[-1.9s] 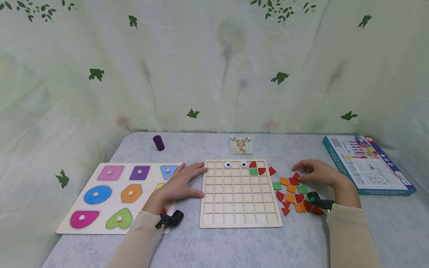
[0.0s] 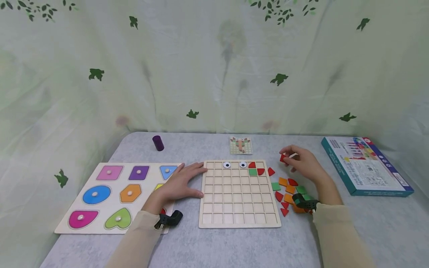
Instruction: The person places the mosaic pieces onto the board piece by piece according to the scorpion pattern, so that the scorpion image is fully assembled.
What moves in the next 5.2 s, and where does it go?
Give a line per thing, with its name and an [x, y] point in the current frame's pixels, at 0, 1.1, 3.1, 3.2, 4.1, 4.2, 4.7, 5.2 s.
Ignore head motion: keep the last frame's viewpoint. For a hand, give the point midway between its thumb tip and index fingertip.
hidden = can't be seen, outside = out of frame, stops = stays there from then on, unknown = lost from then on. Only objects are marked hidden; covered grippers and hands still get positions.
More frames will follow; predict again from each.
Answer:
red quarter-circle mosaic piece: [282, 158] [250, 162] [243, 172] stops
right hand: [275, 156] [244, 160] [235, 170] [235, 170] [236, 169] [236, 169] [245, 162] [264, 166]

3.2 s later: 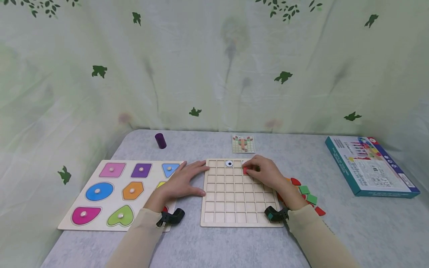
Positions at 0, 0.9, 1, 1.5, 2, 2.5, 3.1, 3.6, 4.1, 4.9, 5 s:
orange square mosaic piece: [286, 181] [286, 181] [286, 181] [286, 181] [286, 181] [286, 181] [286, 181] [285, 178] [281, 162] [257, 160] [252, 162]
right hand: [237, 169] [238, 168] [239, 168] [247, 161] [267, 165] [278, 175] [277, 178] [278, 174] [274, 158] [250, 159] [245, 162]

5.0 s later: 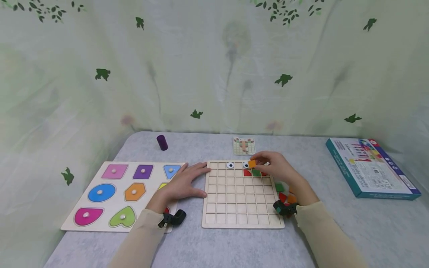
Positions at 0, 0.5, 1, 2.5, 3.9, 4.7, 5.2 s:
orange square mosaic piece: [253, 164] [242, 170] [239, 171] stops
right hand: [246, 163] [234, 170] [232, 172] [252, 167] [268, 170] [269, 167] [269, 165]

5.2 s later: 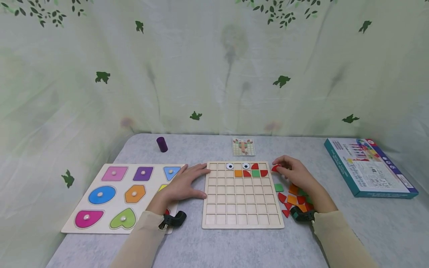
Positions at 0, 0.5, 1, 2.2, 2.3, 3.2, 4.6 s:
red quarter-circle mosaic piece: [276, 167] [265, 165] [250, 166] [230, 172] stops
right hand: [268, 166] [257, 164] [243, 163] [224, 170] [224, 171] [224, 172] [259, 170]

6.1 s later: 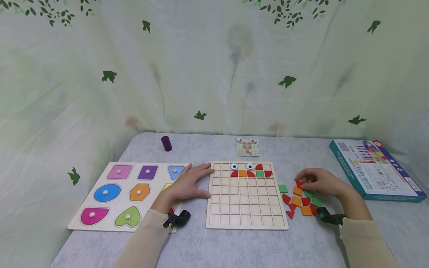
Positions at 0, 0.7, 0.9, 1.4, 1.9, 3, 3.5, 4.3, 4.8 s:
red quarter-circle mosaic piece: [300, 184] [300, 183] [300, 182] [295, 178] [279, 173] [247, 163] [235, 163] [226, 165] [226, 166]
right hand: [290, 184] [290, 182] [289, 181] [285, 176] [271, 171] [239, 161] [228, 161] [218, 162] [218, 162]

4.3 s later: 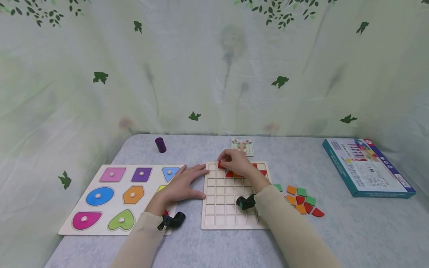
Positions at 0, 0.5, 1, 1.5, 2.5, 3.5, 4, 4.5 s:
right hand: [213, 162] [212, 163] [211, 164] [212, 164] [212, 165] [241, 172] [260, 179] [269, 188]

